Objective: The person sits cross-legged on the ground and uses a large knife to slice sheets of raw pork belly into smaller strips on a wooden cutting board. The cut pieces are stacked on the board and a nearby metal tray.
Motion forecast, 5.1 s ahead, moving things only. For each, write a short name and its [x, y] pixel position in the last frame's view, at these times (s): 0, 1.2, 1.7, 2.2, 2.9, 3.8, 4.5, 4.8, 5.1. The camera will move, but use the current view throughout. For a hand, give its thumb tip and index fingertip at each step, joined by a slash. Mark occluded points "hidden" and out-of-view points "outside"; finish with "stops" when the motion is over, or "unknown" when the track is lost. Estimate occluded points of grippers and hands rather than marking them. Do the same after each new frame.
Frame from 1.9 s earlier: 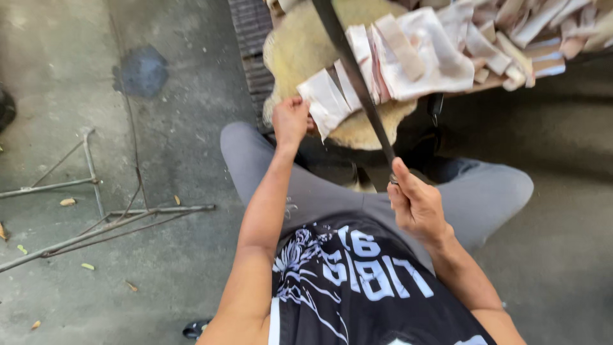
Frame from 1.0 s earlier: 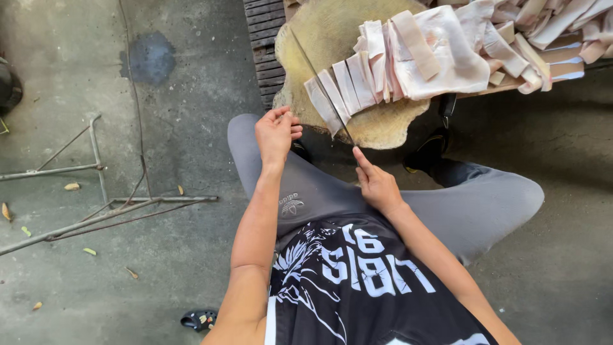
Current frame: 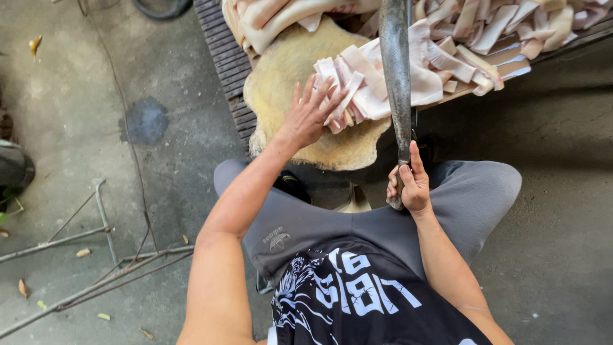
large machete-like knife: [398, 91] [424, 91] [416, 94] [465, 95] [465, 90] [392, 100] [374, 115] [390, 102] [371, 105]
bunch of pork strips: [347, 88] [336, 114] [325, 128] [310, 125] hidden hidden hidden hidden hidden
squarish pork belly sheet: [407, 72] [407, 72] [407, 72] [407, 72] [407, 72] [291, 99] [284, 91] [292, 85] [295, 83]
left hand: [319, 123]/[346, 91] [329, 118]/[355, 95] [322, 125]/[324, 117] [307, 124]/[309, 109] [374, 72]/[352, 31] [308, 40]/[317, 48] [274, 122]/[259, 129] [273, 114]/[252, 110] [284, 97]/[266, 93]
right hand: [404, 168]/[415, 142] [417, 168]/[432, 143] [413, 168]/[427, 143] [440, 175]/[460, 152] [444, 160]/[460, 140] [400, 164]/[407, 138] [379, 167]/[380, 167] [374, 159]/[377, 159] [368, 157]/[370, 159]

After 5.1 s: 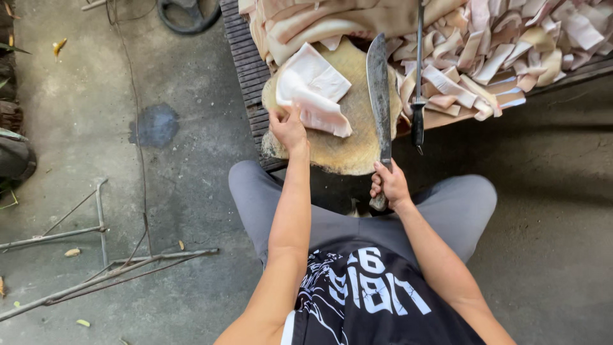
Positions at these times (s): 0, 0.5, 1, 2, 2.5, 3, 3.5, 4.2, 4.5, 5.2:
large machete-like knife: [382, 117] [384, 115] [383, 121] [356, 101] [360, 94] [351, 111] [334, 121] [346, 107] [342, 123] [354, 125]
squarish pork belly sheet: [312, 90] [359, 55] [323, 140] [320, 135] [317, 135] [311, 135] [307, 136] [320, 138] [318, 139] [300, 147]
left hand: [300, 104]/[284, 99] [347, 56]/[339, 46] [289, 136]/[289, 127] [277, 137]/[278, 129] [282, 136]/[283, 130] [282, 139]/[282, 132] [282, 137]/[282, 130] [296, 130]/[294, 122] [297, 123]/[297, 117] [284, 122]/[289, 118]
right hand: [376, 165]/[378, 168] [379, 162]/[381, 164] [397, 168]/[398, 150] [380, 177]/[379, 156] [388, 172]/[388, 143] [378, 173]/[375, 150] [368, 179]/[361, 160] [372, 194]/[372, 173] [375, 178]/[370, 158] [376, 165]/[372, 144]

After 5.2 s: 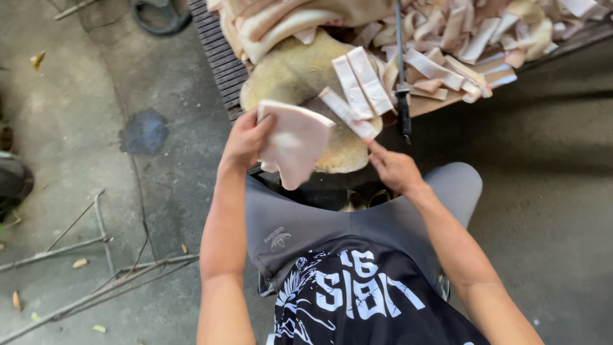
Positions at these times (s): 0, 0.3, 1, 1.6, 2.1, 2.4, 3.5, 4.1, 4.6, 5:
large machete-like knife: [347, 117] [358, 95] [355, 90] [357, 92] [333, 115] [348, 139] [352, 110] [380, 106] [360, 98] [337, 119]
squarish pork belly sheet: [292, 142] [326, 137] [314, 129] [311, 133] [309, 129] [300, 127] [329, 131] [321, 132] [318, 131] [308, 123]
left hand: [274, 116]/[279, 110] [311, 139]/[302, 118] [275, 132]/[273, 126] [281, 131]/[280, 122] [284, 115]/[283, 111] [273, 107]/[270, 105] [308, 132]/[309, 137] [300, 148]/[300, 144] [315, 139]/[307, 129] [295, 127]/[299, 126]
right hand: [370, 157]/[366, 136] [388, 161]/[388, 136] [380, 182]/[382, 165] [377, 188]/[384, 172] [366, 173]/[361, 150] [383, 201]/[378, 175] [376, 178]/[380, 151] [392, 201]/[404, 183] [377, 158]/[380, 133] [366, 182]/[365, 160]

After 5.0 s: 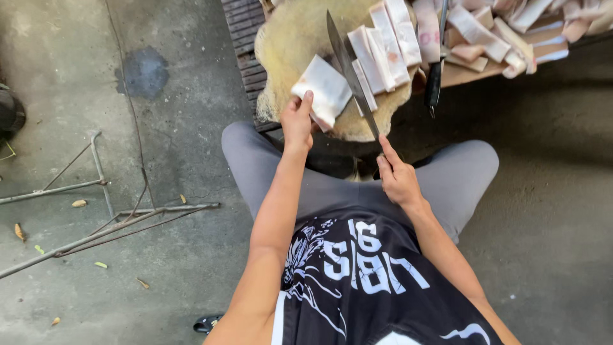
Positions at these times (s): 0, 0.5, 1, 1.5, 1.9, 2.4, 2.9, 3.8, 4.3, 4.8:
large machete-like knife: [356, 88] [340, 90] [334, 95] [341, 75] [335, 99] [346, 79] [332, 105] [509, 95] [471, 88] [490, 88]
squarish pork belly sheet: [323, 90] [321, 99] [317, 92] [316, 92] [311, 91] [310, 92] [311, 90] hidden hidden hidden
bunch of pork strips: [385, 53] [385, 53] [385, 53] [385, 53] [385, 53] [385, 53] [385, 53] [396, 75] [369, 101] [362, 87]
left hand: [309, 94]/[312, 93] [310, 103]/[309, 99] [304, 100]/[302, 99] [301, 102]/[288, 92] [299, 101]/[291, 91] [298, 101]/[294, 95] [306, 90]/[303, 88] [376, 94]/[443, 49] [345, 124]/[390, 94] [354, 108]/[356, 79]
right hand: [381, 161]/[383, 137] [374, 169]/[376, 142] [369, 170]/[369, 145] [383, 174]/[384, 142] [365, 166]/[362, 142] [370, 178]/[381, 163] [361, 170]/[360, 146] [480, 163]/[499, 141] [455, 163]/[472, 139] [467, 160]/[484, 137]

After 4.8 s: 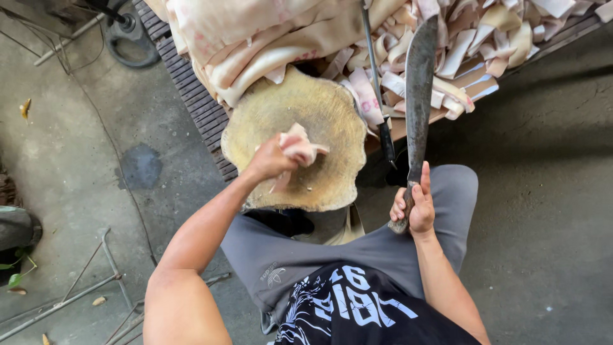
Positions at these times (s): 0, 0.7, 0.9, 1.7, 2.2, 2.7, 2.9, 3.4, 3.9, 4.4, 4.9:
large machete-like knife: [418, 120] [452, 95] [448, 93] [457, 107] [373, 119] [315, 131] [424, 133] [330, 152] [309, 135] [321, 152] [307, 158]
long pork belly sheet: hidden hidden hidden [161, 19] [312, 136] [307, 145] [307, 143] [308, 142] [303, 147] [278, 176] [273, 175]
left hand: [302, 163]/[299, 138] outside outside [244, 63]/[247, 54] [243, 203]/[248, 189] [237, 199]/[242, 187] [236, 199]/[239, 185] [239, 194]/[238, 181] [240, 197]/[240, 184] [243, 198]/[244, 186] [244, 191]/[246, 180]
right hand: [417, 186]/[427, 162] [442, 169]/[451, 147] [441, 165]/[448, 143] [449, 180]/[457, 157] [398, 200]/[403, 170] [371, 208]/[363, 177] [413, 250]/[430, 244] [374, 213]/[367, 189] [369, 220]/[362, 192] [364, 213]/[357, 191] [346, 214]/[336, 194]

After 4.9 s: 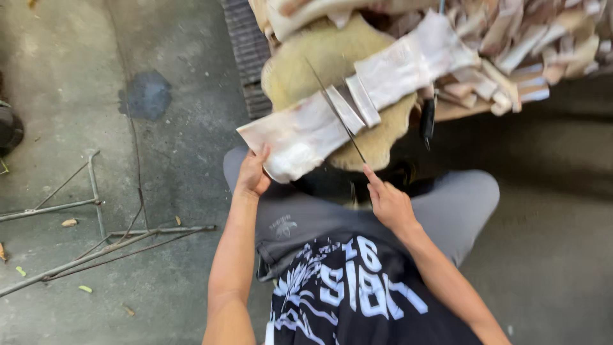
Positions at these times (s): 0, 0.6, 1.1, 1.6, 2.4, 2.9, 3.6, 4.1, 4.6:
large machete-like knife: [343, 123] [333, 126] [367, 98] [341, 97] [350, 115] [331, 122] [332, 129] [320, 113] [341, 104]
long pork belly sheet: [299, 136] [298, 139] [301, 135] [305, 135] [289, 128] [314, 135] [310, 141] [306, 130] [302, 127]
left hand: [266, 146]/[269, 135] [275, 147]/[277, 137] [283, 142]/[284, 130] [287, 133]/[286, 122] [280, 128]/[271, 116] [291, 155]/[291, 156] [293, 160]/[290, 157] [291, 154]/[288, 151] [295, 146]/[293, 144]
right hand: [370, 187]/[366, 165] [364, 192]/[361, 170] [380, 205]/[389, 188] [374, 183]/[374, 157] [375, 178]/[374, 156] [357, 187]/[355, 164] [361, 184]/[360, 161] [356, 195]/[354, 172] [375, 200]/[377, 174]

